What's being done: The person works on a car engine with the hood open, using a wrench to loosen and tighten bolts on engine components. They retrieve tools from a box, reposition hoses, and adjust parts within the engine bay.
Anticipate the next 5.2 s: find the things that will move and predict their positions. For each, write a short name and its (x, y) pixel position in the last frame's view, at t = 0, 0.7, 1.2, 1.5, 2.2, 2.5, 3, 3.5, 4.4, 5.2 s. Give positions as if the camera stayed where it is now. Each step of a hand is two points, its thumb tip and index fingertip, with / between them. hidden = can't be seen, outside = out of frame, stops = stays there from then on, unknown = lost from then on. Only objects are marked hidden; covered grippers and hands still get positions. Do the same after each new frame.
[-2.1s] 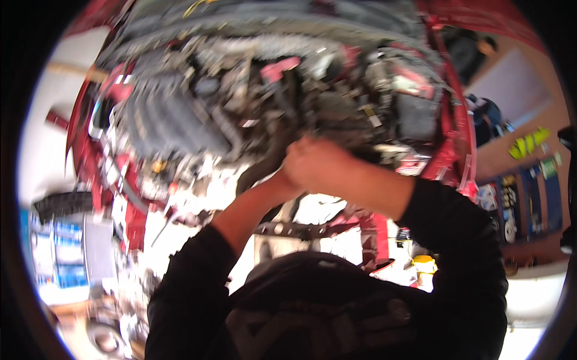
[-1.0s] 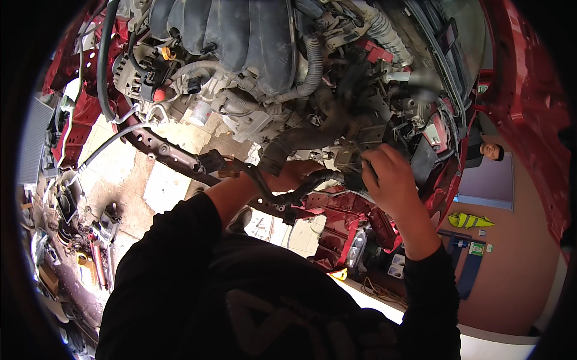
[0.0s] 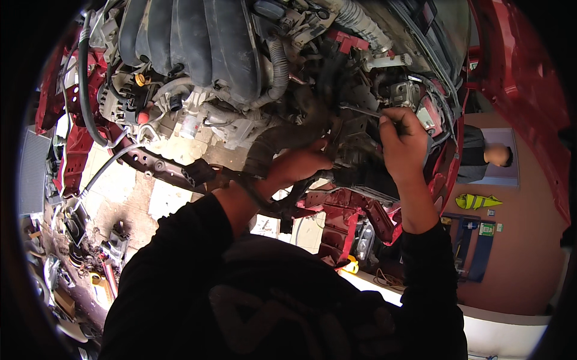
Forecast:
silver combination wrench: (366, 112) (358, 136) (366, 124) (364, 132) (351, 120) (349, 123) (346, 126) (350, 124) hidden (347, 110)
left hand: (326, 165)/(331, 150) (332, 159)/(327, 142) (322, 137)/(325, 138) (328, 143)/(333, 156) (320, 144)/(330, 145) (323, 146)/(332, 147) (326, 144)/(335, 146) (322, 141)/(332, 144) (324, 146)/(332, 152) (323, 141)/(332, 153)
right hand: (381, 119)/(384, 115) (376, 146)/(378, 141) (387, 129)/(388, 125) (382, 137)/(383, 132) (365, 106)/(365, 104) (364, 109)/(363, 106) (364, 115)/(359, 112) (371, 115)/(363, 111) (356, 143)/(351, 141) (360, 98)/(357, 96)

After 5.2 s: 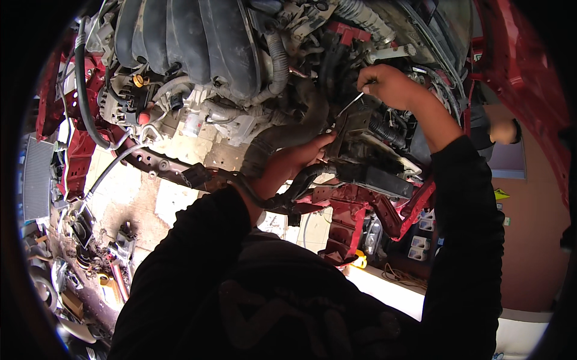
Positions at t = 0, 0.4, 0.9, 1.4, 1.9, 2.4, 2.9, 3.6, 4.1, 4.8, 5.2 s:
silver combination wrench: (352, 103) (352, 120) (350, 108) (399, 104) (418, 196) (381, 246) (356, 283) (305, 327) hidden hidden hidden
left hand: (328, 136)/(338, 148) (329, 134)/(338, 147) (334, 134)/(341, 148) (229, 254)/(229, 247) (323, 125)/(327, 117) (321, 125)/(319, 120) (321, 90)/(326, 83) (306, 281)/(315, 276) (273, 269)/(282, 259) (288, 216)/(304, 194) outside
right hand: (364, 91)/(361, 88) (367, 113)/(362, 110) (359, 93)/(356, 90) (428, 107)/(425, 104) (439, 210)/(436, 207) (400, 258)/(397, 258) (366, 292)/(364, 291) (298, 333)/(297, 332) outside (258, 307)/(261, 306) (232, 266)/(237, 263)

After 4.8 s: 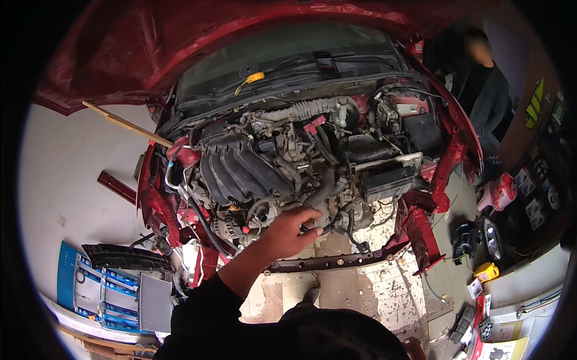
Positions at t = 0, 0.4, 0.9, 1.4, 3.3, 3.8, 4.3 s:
thick black rubber radiator hose: (322, 191) hidden hidden hidden (293, 164) (297, 164) (293, 173)
black-handled ratchet with socket: hidden hidden hidden (401, 303) (325, 200) (323, 195) (320, 194)
left hand: (319, 232)/(319, 217) (256, 97)/(249, 96) (374, 189)/(375, 184) (420, 267)/(418, 275) (292, 169)/(300, 172) (298, 159)/(310, 177) (300, 163)/(313, 172)
right hand: (399, 344)/(404, 343) (357, 319)/(364, 317) (353, 319)/(360, 316) (388, 314)/(399, 305) (328, 210)/(334, 209) (324, 206)/(330, 208) (318, 207)/(325, 207)

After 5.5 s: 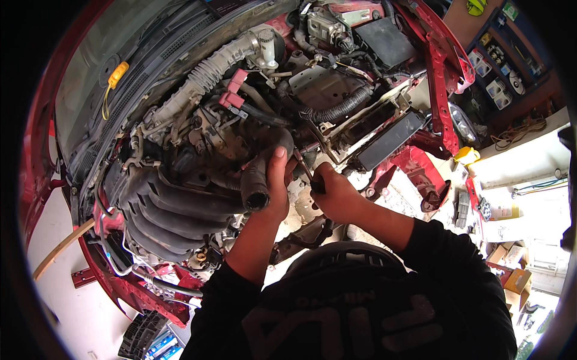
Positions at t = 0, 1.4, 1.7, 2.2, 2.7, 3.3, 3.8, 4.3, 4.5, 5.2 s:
thick black rubber radiator hose: (265, 157) (254, 163) (254, 162) (261, 157) (263, 156) (261, 155) (264, 155) stops
black-handled ratchet with socket: (308, 171) (302, 164) (301, 156) (309, 174) (303, 166) (307, 160) (302, 174) (309, 175) (300, 164) (311, 174)
right hand: (316, 193)/(316, 180) (300, 148)/(293, 163) (304, 141)/(294, 160) (312, 191)/(308, 187) (295, 156)/(296, 160) (295, 160)/(296, 164) (306, 181)/(306, 176) (313, 202)/(313, 192) (302, 188)/(307, 178) (319, 207)/(317, 194)

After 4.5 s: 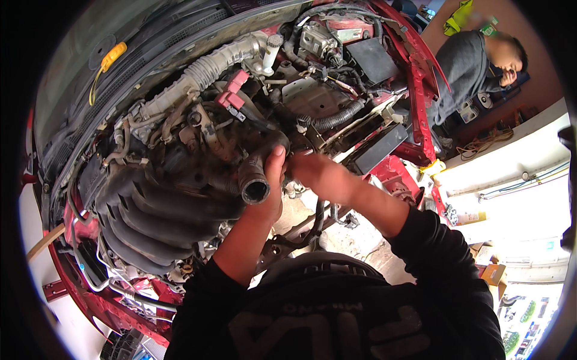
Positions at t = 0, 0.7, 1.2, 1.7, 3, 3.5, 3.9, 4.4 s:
thick black rubber radiator hose: (258, 160) (259, 162) (256, 162) (255, 162) (249, 151) (249, 156) stops
black-handled ratchet with socket: (294, 169) (302, 181) (300, 179) (291, 176) (301, 177) (297, 177) (298, 177) (293, 177)
left hand: (276, 148)/(284, 151) (273, 151)/(280, 149) (271, 154)/(278, 150) (273, 153)/(280, 150) (263, 143)/(275, 146) (264, 143)/(276, 143) (261, 143)/(273, 142) (269, 145)/(277, 143)
right hand: (296, 193)/(299, 184) (308, 213)/(304, 201) (303, 208)/(301, 200) (298, 189)/(292, 188) (300, 207)/(296, 194) (293, 194)/(290, 185) (295, 201)/(292, 190) (295, 189)/(287, 180)

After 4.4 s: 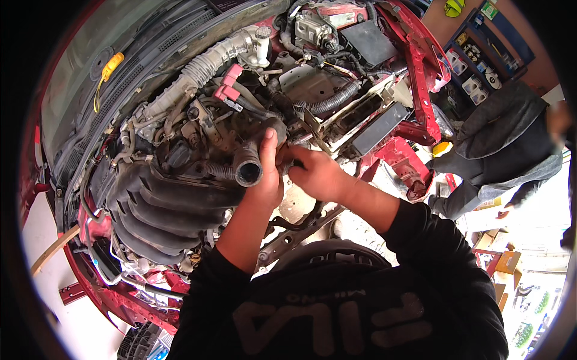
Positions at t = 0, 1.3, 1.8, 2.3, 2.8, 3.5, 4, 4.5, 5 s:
thick black rubber radiator hose: (253, 146) (275, 170) hidden hidden hidden hidden hidden hidden hidden
black-handled ratchet with socket: (294, 163) (305, 221) (291, 219) (310, 223) (401, 219) (465, 212) (491, 233) hidden hidden
small open cardboard box of bolts: (508, 266) (508, 266) (508, 266) (508, 266) (508, 266) (508, 266) (508, 266) (507, 304) (507, 303)
left hand: (266, 132)/(277, 131) (291, 169)/(302, 181) (273, 167)/(285, 186) (295, 173)/(306, 186) (437, 208)/(428, 208) (474, 202)/(470, 205) (493, 239)/(493, 238) (489, 293)/(493, 291) (492, 291)/(495, 292)
right hand: (297, 175)/(289, 167) (368, 221)/(368, 209) (386, 247)/(388, 240) (417, 234)/(417, 233) (437, 278)/(436, 279) (460, 305)/(459, 305) (476, 325)/(475, 324) (467, 315)/(468, 314) (463, 317)/(465, 311)

